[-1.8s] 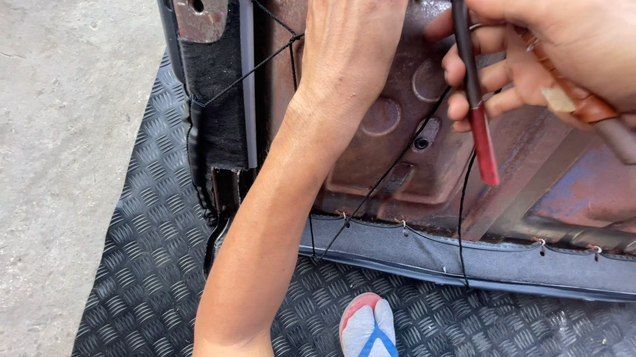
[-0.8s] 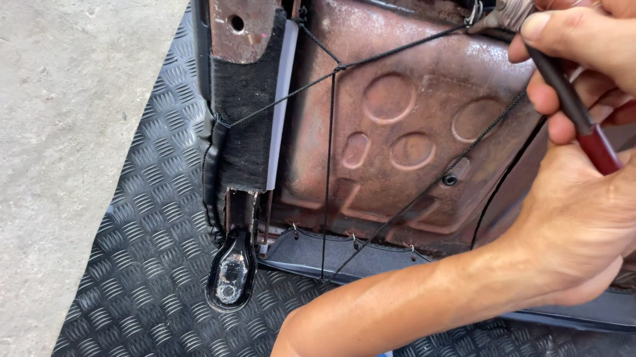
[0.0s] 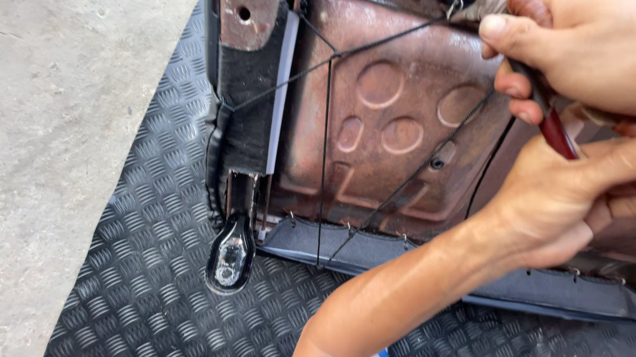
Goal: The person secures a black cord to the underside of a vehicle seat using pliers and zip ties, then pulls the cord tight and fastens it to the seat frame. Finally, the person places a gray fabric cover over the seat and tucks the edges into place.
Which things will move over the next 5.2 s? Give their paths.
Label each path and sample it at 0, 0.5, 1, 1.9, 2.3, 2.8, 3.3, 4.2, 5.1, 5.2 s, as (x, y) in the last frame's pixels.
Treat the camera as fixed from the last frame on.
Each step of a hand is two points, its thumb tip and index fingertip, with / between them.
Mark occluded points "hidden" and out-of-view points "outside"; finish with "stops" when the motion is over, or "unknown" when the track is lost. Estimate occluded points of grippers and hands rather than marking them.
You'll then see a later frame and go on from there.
pliers with red and orange handles: (532, 79) (546, 45) (558, 70) (480, 331) (433, 351) outside stops
black cord: (432, 159) (432, 159) (432, 159) (458, 140) (471, 146) (472, 144) (526, 105) (510, 97) (463, 229) (460, 228)
left hand: outside/(624, 129) outside unknown
right hand: (485, 26)/(487, 60) (485, 0)/(517, 40) (481, 34)/(490, 57) outside/(484, 343) (448, 352)/(441, 339) (504, 138)/(500, 141) (510, 302)/(504, 293) (502, 336)/(496, 321) outside outside

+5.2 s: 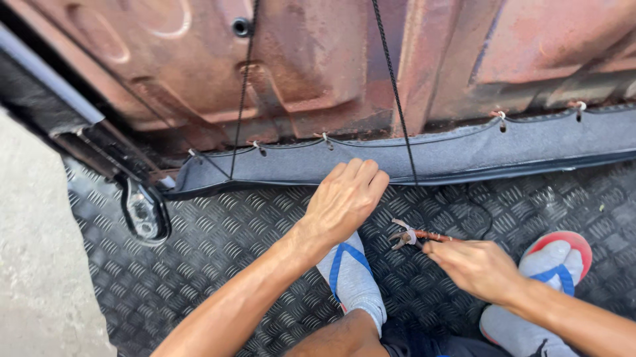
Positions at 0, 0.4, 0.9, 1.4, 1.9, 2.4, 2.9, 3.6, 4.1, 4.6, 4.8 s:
black cord: (396, 94) (371, 91) (333, 18) (338, 69) (320, 154) (270, 95) (276, 57) (264, 91) (274, 82) (288, 96) (289, 98)
small blue thread snips: hidden hidden hidden hidden hidden outside outside (482, 242) (456, 218) (455, 215) (453, 214)
left hand: (373, 193)/(373, 188) (369, 188)/(371, 180) (376, 191)/(372, 186) (369, 186)/(371, 177) (377, 269)/(388, 258) (378, 219)/(380, 212) (406, 232)/(408, 227) (371, 241)/(374, 235) stops
right hand: (433, 255)/(429, 245) (398, 242)/(396, 235) (397, 232)/(394, 227) (383, 240)/(376, 238) (405, 281)/(399, 272) (629, 268)/(631, 264) outside (472, 252)/(475, 237) (446, 223)/(458, 222) (447, 219)/(457, 211) (447, 220)/(456, 211)

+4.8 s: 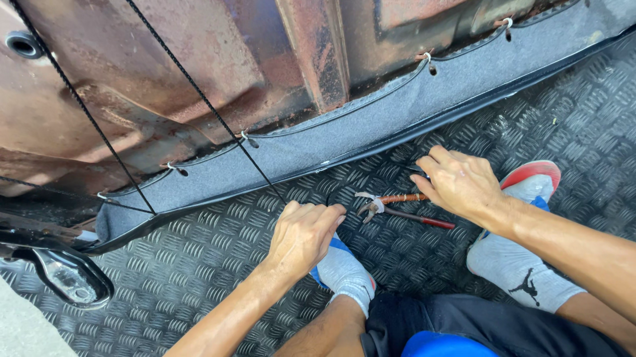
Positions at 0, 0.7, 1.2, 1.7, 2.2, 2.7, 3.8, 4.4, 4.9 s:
black cord: (204, 99) (207, 98) (211, 101) (227, 101) (216, 105) (224, 109) (206, 80) (178, 48) outside
small blue thread snips: (417, 172) (413, 177) (414, 184) (385, 176) (384, 195) (347, 198) (334, 186) (325, 167) hidden
left hand: (342, 220)/(340, 213) (343, 219)/(342, 212) (346, 203)/(346, 199) (356, 208)/(355, 200) (315, 183)/(304, 164) (318, 177)/(309, 165) (313, 172)/(308, 162) (309, 169)/(306, 159) (316, 167)/(307, 153)
right hand: (415, 178)/(422, 166) (407, 183)/(412, 168) (401, 190)/(408, 175) (382, 183)/(392, 175) (362, 195)/(361, 193) (340, 176)/(331, 190) (333, 161)/(324, 177) (333, 173)/(319, 159) (331, 113)/(326, 106)

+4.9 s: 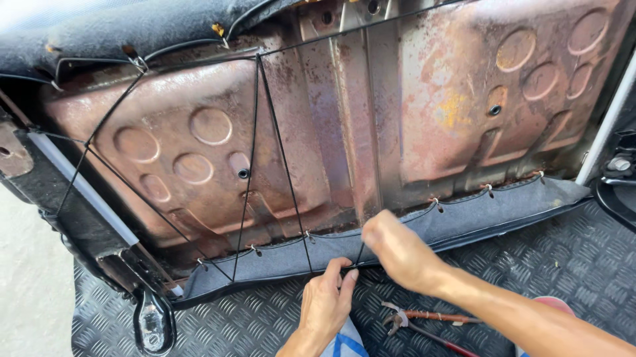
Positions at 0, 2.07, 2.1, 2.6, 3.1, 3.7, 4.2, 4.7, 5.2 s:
black cord: (283, 154) (338, 142) (330, 144) (432, 150) (443, 120) (358, 165) (331, 150) (321, 151) (326, 148)
small blue thread snips: hidden (618, 90) (622, 89) hidden hidden outside outside outside outside
left hand: (355, 273)/(349, 261) outside (541, 4)/(522, 8) (425, 176)/(424, 165) (390, 137)/(396, 133) (564, 10)/(549, 22) outside outside outside
right hand: (372, 232)/(369, 227) (614, 37)/(591, 56) (614, 44)/(589, 61) (506, 39)/(501, 55) unknown

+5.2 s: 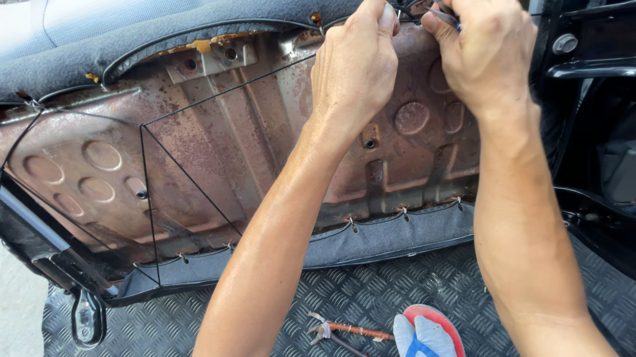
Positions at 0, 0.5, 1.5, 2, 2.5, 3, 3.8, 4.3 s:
black cord: (194, 180) (198, 185) (362, 119) (329, 167) (317, 190) (321, 183) (347, 147) (355, 134)
small blue thread snips: (445, 18) (466, 102) (454, 239) (451, 246) (476, 272) (450, 261) (496, 265) (481, 273)
left hand: (387, 5)/(389, 24) (413, 33)/(403, 44) (346, 141)/(347, 134) (314, 189)/(317, 184) (357, 241)/(352, 234) (410, 256)/(409, 253) (359, 211)/(351, 204) (303, 210)/(303, 202)
right hand: (431, 23)/(445, 15) (440, 93)/(447, 103) (434, 228)/(437, 240) (430, 240)/(434, 253) (457, 262)/(457, 271) (433, 252)/(433, 262) (474, 251)/(476, 266) (454, 259)/(457, 273)

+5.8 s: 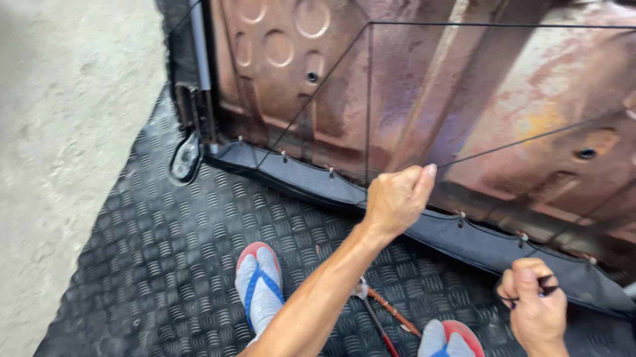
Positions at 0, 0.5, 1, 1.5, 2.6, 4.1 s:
black cord: (477, 155) (545, 140) (441, 169) (421, 170) stops
small blue thread snips: (543, 287) (553, 328) (528, 355) (523, 344) (505, 311) (504, 306)
left hand: (431, 167)/(418, 188) (459, 197)/(448, 187) (529, 310)/(533, 302) (498, 296)/(489, 286) (489, 294)/(490, 288) (484, 293)/(488, 288)
right hand: (528, 272)/(521, 282) (537, 311)/(531, 318) (514, 343)/(509, 338) (508, 325)/(507, 320) (500, 308)/(508, 301) (499, 292)/(501, 291)

